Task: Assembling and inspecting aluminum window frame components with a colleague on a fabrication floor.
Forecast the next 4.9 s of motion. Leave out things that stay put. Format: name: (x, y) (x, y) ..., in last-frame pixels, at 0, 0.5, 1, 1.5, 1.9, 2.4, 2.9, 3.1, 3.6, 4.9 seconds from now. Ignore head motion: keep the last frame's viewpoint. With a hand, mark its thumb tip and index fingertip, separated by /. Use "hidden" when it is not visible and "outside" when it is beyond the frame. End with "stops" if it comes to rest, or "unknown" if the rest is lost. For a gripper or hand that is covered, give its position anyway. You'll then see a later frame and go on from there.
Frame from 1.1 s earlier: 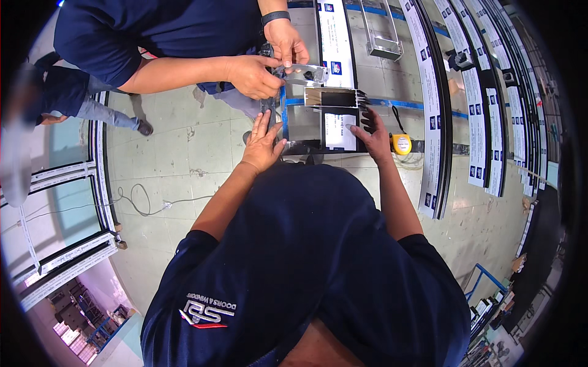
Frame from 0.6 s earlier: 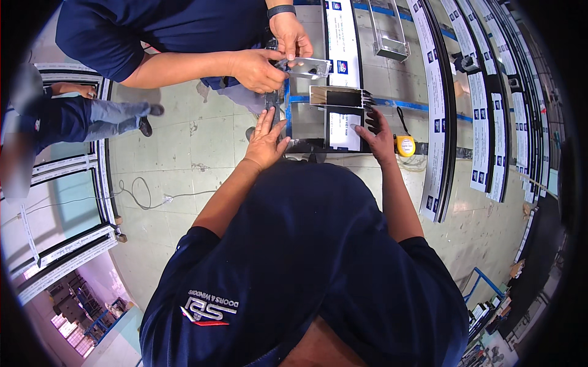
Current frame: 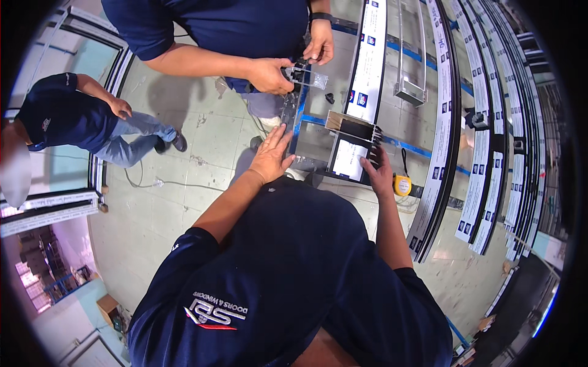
left hand: (293, 158)/(290, 133) (277, 179)/(267, 156) (253, 231)/(246, 226) (263, 262)/(262, 260) (258, 254)/(253, 252) (282, 240)/(275, 236) (307, 208)/(299, 202) (301, 214)/(291, 208) (301, 181)/(295, 179) (303, 131)/(309, 134)
right hand: (362, 160)/(376, 145) (358, 159)/(381, 141) (349, 169)/(373, 150) (332, 189)/(341, 180) (345, 184)/(349, 177) (362, 181)/(366, 169) (371, 158)/(383, 129) (371, 152)/(378, 124) (376, 153)/(383, 121) (324, 169)/(333, 154)

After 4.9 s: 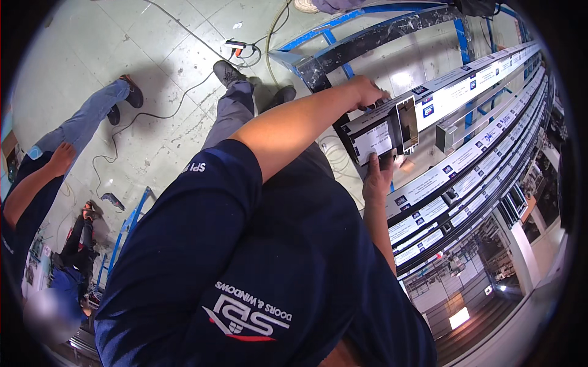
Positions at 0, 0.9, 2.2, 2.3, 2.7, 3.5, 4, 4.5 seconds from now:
left hand: (385, 91)/(381, 96) (379, 89)/(377, 93) (389, 177)/(397, 162) (388, 177)/(396, 162) unknown
right hand: (372, 153)/(384, 142) (375, 157)/(386, 144) (431, 348)/(434, 355) (431, 351)/(434, 358) (429, 355)/(435, 361) (412, 246)/(418, 235) (396, 219)/(416, 212) (402, 195)/(431, 186)

